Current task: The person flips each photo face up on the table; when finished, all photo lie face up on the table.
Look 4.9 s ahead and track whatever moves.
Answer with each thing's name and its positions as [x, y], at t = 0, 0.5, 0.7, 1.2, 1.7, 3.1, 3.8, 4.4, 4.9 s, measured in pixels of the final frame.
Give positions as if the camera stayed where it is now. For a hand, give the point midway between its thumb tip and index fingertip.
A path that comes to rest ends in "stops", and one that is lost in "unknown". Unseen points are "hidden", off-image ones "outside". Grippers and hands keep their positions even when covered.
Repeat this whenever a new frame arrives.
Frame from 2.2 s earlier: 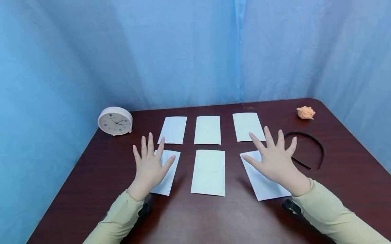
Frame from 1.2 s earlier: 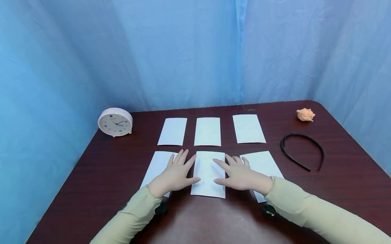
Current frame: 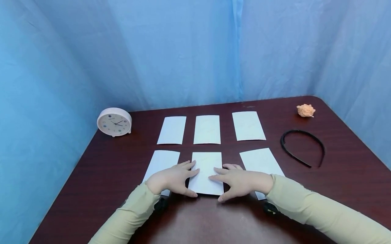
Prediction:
blue sunset road photo: [206, 174] [207, 167] [206, 165] [202, 160] [205, 158] [214, 135] [211, 135] [203, 152] [198, 161]
left hand: [201, 181] [200, 173] [190, 173] [184, 161] [190, 156] [192, 142] [192, 139] [183, 144] [185, 144]
right hand: [216, 187] [218, 184] [218, 180] [223, 167] [221, 158] [231, 139] [227, 142] [235, 133] [219, 145]

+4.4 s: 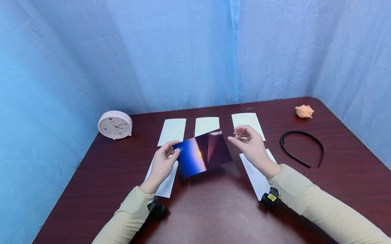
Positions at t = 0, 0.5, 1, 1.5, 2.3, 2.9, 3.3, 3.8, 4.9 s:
blue sunset road photo: [203, 154] [199, 163] [203, 169] [204, 168] [206, 143] [205, 138] [205, 142] [204, 151] [208, 167]
left hand: [184, 145] [185, 145] [193, 146] [189, 138] [184, 139] [192, 137] [191, 139] [191, 144] [198, 161]
right hand: [234, 134] [219, 146] [216, 161] [218, 162] [222, 146] [221, 144] [222, 141] [221, 148] [224, 163]

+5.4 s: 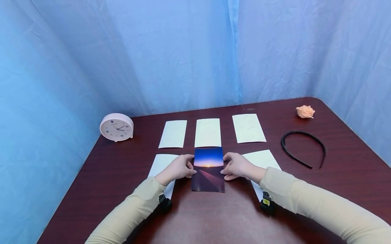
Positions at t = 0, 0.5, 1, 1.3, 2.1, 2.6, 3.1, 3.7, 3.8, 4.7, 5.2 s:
left hand: [199, 163] [197, 163] [197, 158] [199, 156] [215, 154] [231, 158] [244, 162] [248, 163] [249, 163] [252, 167] [253, 168]
right hand: [224, 166] [224, 166] [226, 162] [229, 159] [254, 157] [271, 160] [278, 165] [274, 166] stops

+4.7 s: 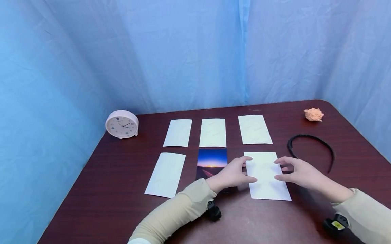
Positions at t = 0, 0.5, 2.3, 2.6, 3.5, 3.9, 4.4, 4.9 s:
pink photo of four silhouettes: [266, 175] [267, 175] [263, 166] [264, 161] [261, 144] [260, 134] [256, 127] hidden
left hand: [257, 169] [258, 171] [255, 173] [250, 163] [244, 144] [239, 141] [235, 138] unknown
right hand: [275, 170] [278, 169] [284, 168] [282, 165] [278, 145] [275, 139] [269, 135] unknown

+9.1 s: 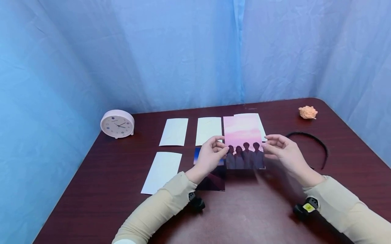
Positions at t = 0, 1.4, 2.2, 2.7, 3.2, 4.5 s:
pink photo of four silhouettes: [244, 142] [251, 162] [252, 166] stops
left hand: [230, 143] [239, 163] [240, 171] [240, 171] [238, 166] [233, 128]
right hand: [265, 141] [267, 158] [267, 164] [267, 165] [268, 163] [262, 126]

